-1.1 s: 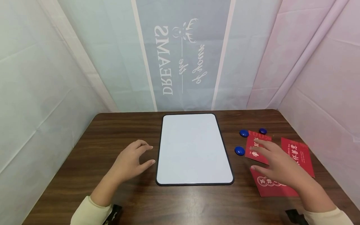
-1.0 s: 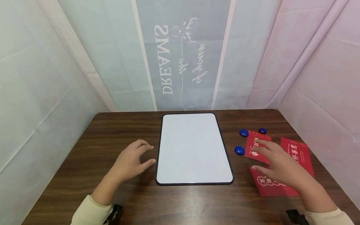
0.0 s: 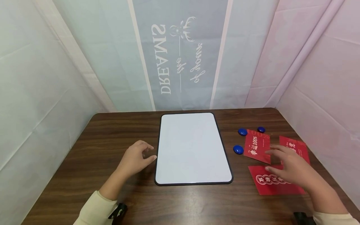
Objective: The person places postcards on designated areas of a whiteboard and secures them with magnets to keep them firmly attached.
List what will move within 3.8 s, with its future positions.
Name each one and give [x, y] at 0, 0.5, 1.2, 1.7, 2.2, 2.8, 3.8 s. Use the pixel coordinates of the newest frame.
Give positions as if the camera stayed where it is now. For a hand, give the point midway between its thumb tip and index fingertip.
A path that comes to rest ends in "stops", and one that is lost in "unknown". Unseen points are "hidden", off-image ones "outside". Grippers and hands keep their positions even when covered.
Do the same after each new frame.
left hand: [156, 155] [157, 152] [163, 148] stops
right hand: [271, 165] [277, 171] [276, 176] [274, 177] [273, 180] [272, 178] [270, 174]

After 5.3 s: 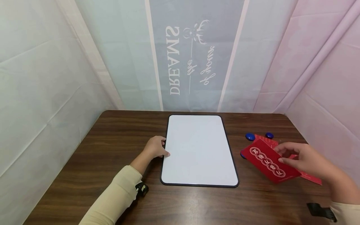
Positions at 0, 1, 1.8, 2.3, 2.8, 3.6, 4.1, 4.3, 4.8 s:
red postcard with circled characters: [270, 161] [245, 150] [231, 144] [226, 139] [221, 132] [216, 129] [212, 129] stops
right hand: [282, 158] [259, 148] [244, 142] [238, 135] [233, 129] [227, 124] [224, 124] [224, 125] [222, 127]

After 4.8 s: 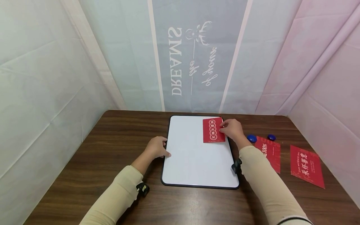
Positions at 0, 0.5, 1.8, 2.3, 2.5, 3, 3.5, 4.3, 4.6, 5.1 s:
round blue magnet: [247, 156] [247, 156] [247, 156] [247, 156] [247, 156] [247, 156] [247, 156] [244, 154] [243, 152] [239, 145]
right hand: [224, 128] [222, 131] [225, 132] [231, 135] [233, 138] [238, 145] [242, 153] [246, 159] [245, 157] [239, 149]

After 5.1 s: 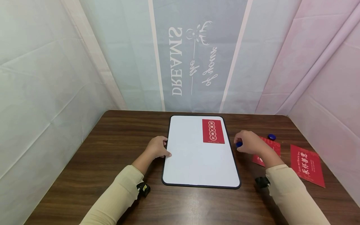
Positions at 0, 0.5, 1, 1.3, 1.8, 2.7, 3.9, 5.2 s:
round blue magnet: [239, 144] [234, 137] [229, 132] [226, 128] [222, 123] [216, 121] stops
right hand: [240, 148] [234, 140] [229, 135] [226, 131] [222, 126] [217, 122] [218, 122] [221, 129]

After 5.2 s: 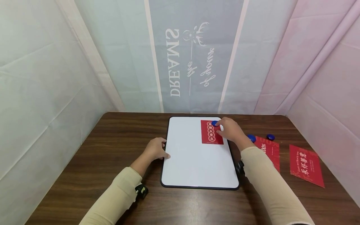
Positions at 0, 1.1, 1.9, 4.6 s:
red postcard with 100% text: [267, 153] [267, 153] [267, 153] [272, 160]
right hand: [219, 130] [228, 135] [249, 140] [273, 154]

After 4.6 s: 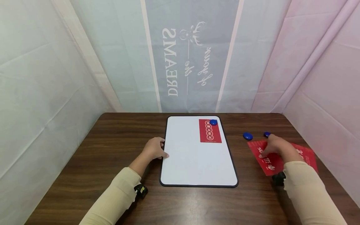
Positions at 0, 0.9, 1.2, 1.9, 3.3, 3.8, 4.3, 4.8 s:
red postcard with 100% text: [269, 157] [268, 156] [269, 156] [269, 157] [268, 155] [269, 152] [264, 146] [253, 141]
right hand: [270, 151] [271, 151] [271, 150] [271, 151] [273, 146] [276, 142] [276, 134] [266, 132]

